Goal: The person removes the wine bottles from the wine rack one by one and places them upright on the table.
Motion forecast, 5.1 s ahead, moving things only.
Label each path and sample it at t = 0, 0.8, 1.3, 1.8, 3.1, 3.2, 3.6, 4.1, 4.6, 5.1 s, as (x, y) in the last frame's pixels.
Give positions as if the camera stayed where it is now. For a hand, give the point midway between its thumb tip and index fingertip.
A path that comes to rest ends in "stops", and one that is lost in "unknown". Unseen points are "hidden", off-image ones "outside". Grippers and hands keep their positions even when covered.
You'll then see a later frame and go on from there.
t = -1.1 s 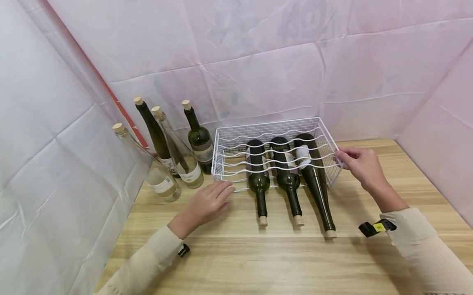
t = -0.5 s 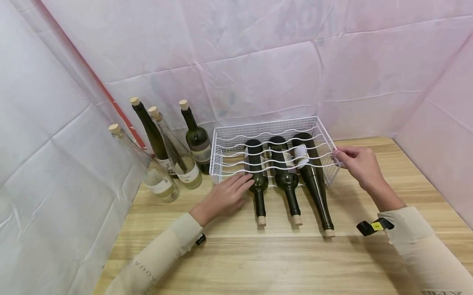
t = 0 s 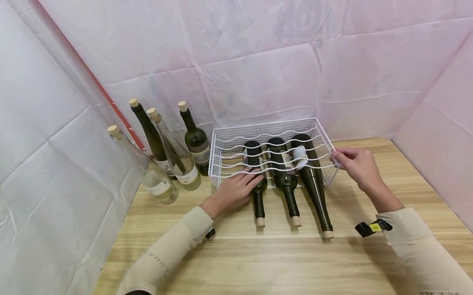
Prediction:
dark green wine bottle with cork: (256, 174) (256, 173) (256, 175) (255, 177) (251, 186) (250, 187) (247, 190) (244, 192) (241, 193) (236, 191)
left hand: (264, 185) (268, 187) (267, 187) (265, 189) (258, 196) (258, 197) (255, 200) (251, 200) (247, 199) (240, 196)

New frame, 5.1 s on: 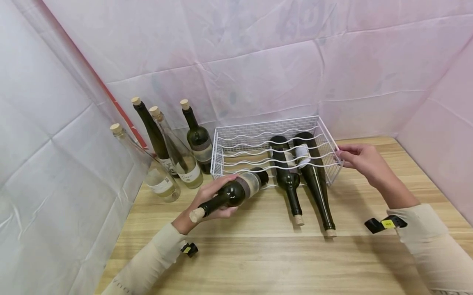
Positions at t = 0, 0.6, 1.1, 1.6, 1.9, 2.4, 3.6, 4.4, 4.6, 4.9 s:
dark green wine bottle with cork: (239, 189) (238, 186) (242, 187) (254, 187) (261, 188) (267, 189) (277, 186) (294, 169) (304, 160) (322, 147)
left hand: (242, 194) (241, 188) (246, 187) (259, 187) (266, 188) (272, 189) (277, 180) (276, 179) (279, 181) (284, 186)
right hand: (347, 150) (345, 144) (323, 151) (292, 172) (283, 184) (283, 192) (295, 193) (315, 180) (325, 175) (343, 165)

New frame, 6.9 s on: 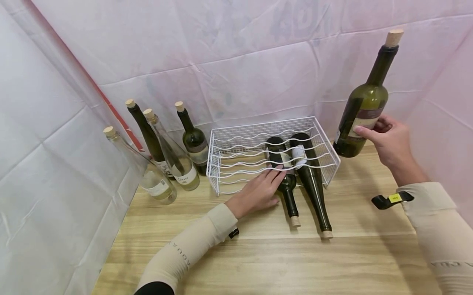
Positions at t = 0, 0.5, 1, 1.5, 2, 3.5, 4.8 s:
dark green wine bottle with cork: (365, 107) (357, 113) (353, 118) (349, 120) stops
left hand: (291, 186) (292, 184) (294, 184) (296, 184) (297, 175) (298, 178) (292, 182)
right hand: (372, 123) (363, 126) (358, 129) (358, 129) (357, 129) (359, 134) (386, 132)

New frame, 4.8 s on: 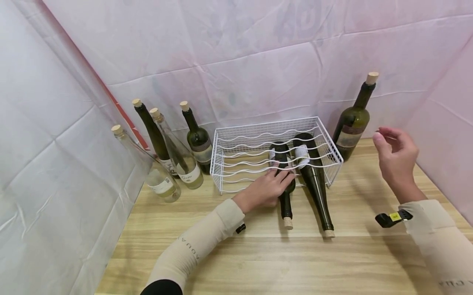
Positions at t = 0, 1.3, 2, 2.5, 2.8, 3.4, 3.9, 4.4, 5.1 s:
dark green wine bottle with cork: (285, 176) (279, 182) (275, 186) (272, 189) (271, 191) (268, 197) (267, 200) (266, 203) (265, 207)
left hand: (295, 181) (287, 189) (283, 194) (277, 197) (275, 198) (273, 203) (272, 207) (271, 210) (268, 212)
right hand: (389, 132) (349, 145) (330, 155) (311, 168) (301, 175) (287, 189) (283, 192) (282, 194) (282, 199)

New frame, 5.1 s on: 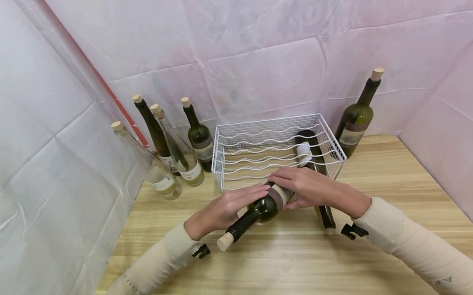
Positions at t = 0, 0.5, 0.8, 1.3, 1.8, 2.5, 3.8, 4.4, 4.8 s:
dark green wine bottle with cork: (268, 206) (267, 205) (269, 203) (273, 194) (281, 187) (301, 169) (375, 133) (399, 125) (402, 126)
left hand: (271, 211) (269, 210) (267, 206) (266, 194) (271, 195) (279, 195) (299, 188) (307, 188) (312, 189)
right hand: (284, 197) (288, 197) (292, 197) (298, 194) (306, 189) (321, 176) (386, 151) (402, 144) (406, 142)

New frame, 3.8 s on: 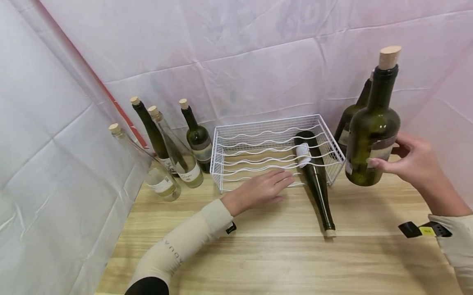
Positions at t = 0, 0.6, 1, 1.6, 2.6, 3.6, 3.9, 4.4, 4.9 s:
dark green wine bottle with cork: (374, 134) (398, 126) (402, 127) (397, 130) (394, 137) stops
left hand: (298, 190) (306, 189) (311, 190) (319, 185) (327, 184) (335, 187) stops
right hand: (385, 152) (402, 145) (405, 143) (402, 145) (403, 148) (398, 150) (398, 150) (403, 148) (418, 137)

